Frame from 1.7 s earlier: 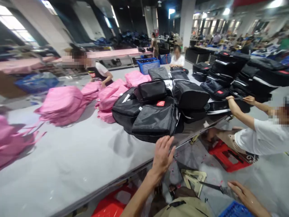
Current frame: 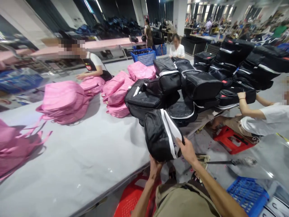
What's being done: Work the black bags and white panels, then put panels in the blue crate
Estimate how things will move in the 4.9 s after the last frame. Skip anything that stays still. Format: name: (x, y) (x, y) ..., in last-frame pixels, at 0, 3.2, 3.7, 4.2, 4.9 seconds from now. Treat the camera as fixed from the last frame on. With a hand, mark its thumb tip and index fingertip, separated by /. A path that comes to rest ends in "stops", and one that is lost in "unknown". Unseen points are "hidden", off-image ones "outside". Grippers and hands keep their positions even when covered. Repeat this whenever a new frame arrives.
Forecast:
black and white NEW YORK bag: (163, 134) (171, 148) (180, 149) (206, 165) outside
left hand: (163, 159)/(152, 149) (152, 135)/(154, 124) (163, 140)/(166, 127) (199, 149)/(209, 128) (241, 170)/(258, 162)
right hand: (177, 138)/(176, 138) (188, 158)/(190, 169) (195, 150)/(201, 137) (205, 145)/(201, 137) outside/(287, 191)

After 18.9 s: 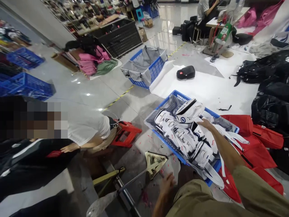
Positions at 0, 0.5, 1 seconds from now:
black and white NEW YORK bag: (190, 111) (194, 116) (198, 121)
left hand: (172, 174)/(172, 173) (165, 191)/(163, 190) (163, 198)/(163, 197)

